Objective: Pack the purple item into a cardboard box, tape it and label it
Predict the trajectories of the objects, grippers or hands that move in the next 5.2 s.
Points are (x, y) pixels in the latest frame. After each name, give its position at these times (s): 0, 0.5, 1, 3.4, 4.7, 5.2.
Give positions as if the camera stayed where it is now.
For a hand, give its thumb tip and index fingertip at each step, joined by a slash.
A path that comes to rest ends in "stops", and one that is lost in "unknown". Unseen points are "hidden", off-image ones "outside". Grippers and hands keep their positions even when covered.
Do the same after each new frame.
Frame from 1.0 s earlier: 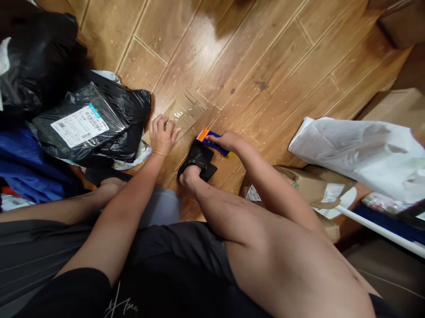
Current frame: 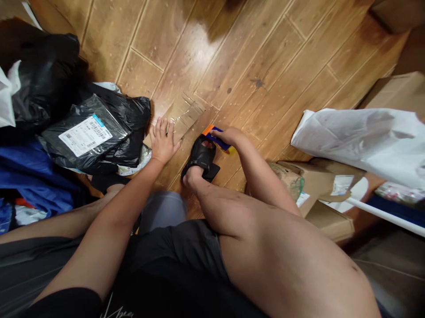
blue and orange tape dispenser: (207, 131) (204, 125) (201, 124) (160, 121) (164, 123) (166, 122)
small narrow cardboard box: (177, 120) (178, 119) (175, 122) (171, 138) (171, 143) (171, 143)
left hand: (181, 141)/(173, 122) (181, 141)/(174, 122) (175, 136)/(174, 131) (178, 151)/(182, 141) (180, 150)/(183, 142) (180, 147)/(184, 143)

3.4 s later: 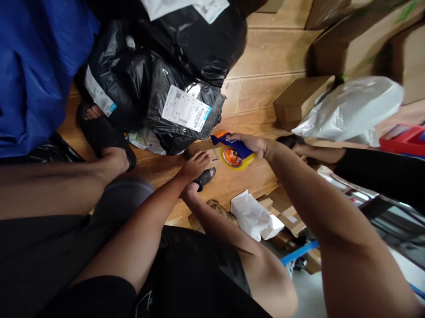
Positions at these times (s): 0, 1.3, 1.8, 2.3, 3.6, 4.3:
right hand: (224, 137)/(226, 146) (214, 139)/(213, 147) unknown

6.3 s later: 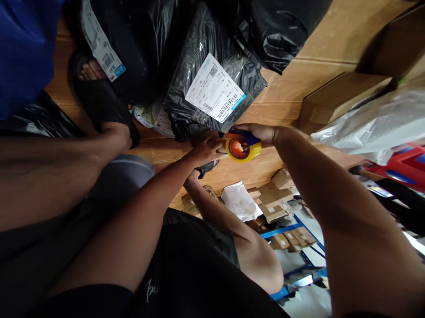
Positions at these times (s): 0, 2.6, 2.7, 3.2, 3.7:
blue and orange tape dispenser: (242, 144) hidden hidden hidden (232, 194)
small narrow cardboard box: (212, 144) (234, 148) stops
left hand: (216, 155)/(218, 154) (214, 157)/(219, 149) (214, 156)/(220, 145) (214, 156)/(224, 147) (217, 151)/(221, 144)

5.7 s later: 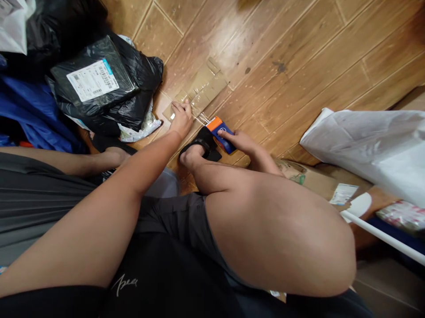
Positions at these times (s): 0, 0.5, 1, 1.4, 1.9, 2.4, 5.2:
blue and orange tape dispenser: hidden hidden (217, 135) (217, 120) (215, 117) (231, 133) (203, 93)
small narrow cardboard box: (197, 94) (196, 94) (194, 93) (193, 86) (192, 86) (189, 84) hidden
left hand: (195, 119)/(191, 103) (199, 123)/(197, 101) (187, 126)/(185, 98) (186, 114)/(175, 84) (179, 112)/(172, 83) (175, 108)/(167, 81) unknown

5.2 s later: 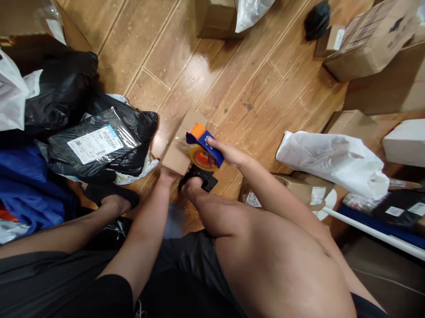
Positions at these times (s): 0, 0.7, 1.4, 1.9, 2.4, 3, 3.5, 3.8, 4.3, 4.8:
blue and orange tape dispenser: (205, 148) (167, 135) (187, 153) (170, 150) (160, 138) (163, 119) (182, 127) (207, 143) (211, 134) (210, 161)
small narrow cardboard box: hidden (168, 153) (178, 142) (185, 148) (178, 153) (172, 143) (170, 141) (177, 138) (183, 140) (186, 135)
right hand: (205, 139)/(207, 154) (158, 126)/(164, 137) (182, 145)/(185, 158) (161, 142)/(167, 149) (150, 131)/(153, 135) (153, 112)/(158, 121) (178, 115)/(184, 126) (210, 131)/(207, 148) (215, 123)/(204, 133) (213, 159)/(209, 166)

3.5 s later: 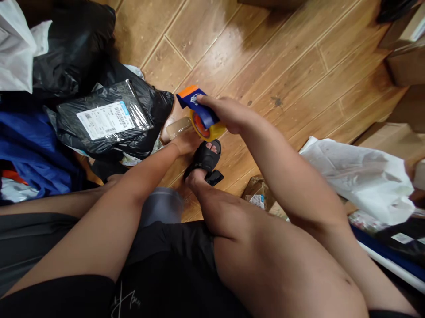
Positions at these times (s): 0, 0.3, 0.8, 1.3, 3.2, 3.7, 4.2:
blue and orange tape dispenser: (201, 112) (228, 135) (235, 126) (226, 156) (211, 158) stops
small narrow cardboard box: (182, 126) (190, 124) (197, 127) (201, 122) stops
left hand: (202, 140)/(210, 136) (203, 139)/(213, 133) (196, 138)/(201, 126) (197, 136)/(203, 127) (194, 141)/(192, 131) (197, 143)/(196, 128) (195, 144)/(198, 129)
right hand: (200, 96)/(204, 111) (236, 121)/(227, 140) (246, 112)/(226, 123) (230, 154)/(223, 160) (208, 149)/(209, 156) (204, 147)/(207, 154) (202, 147)/(207, 150)

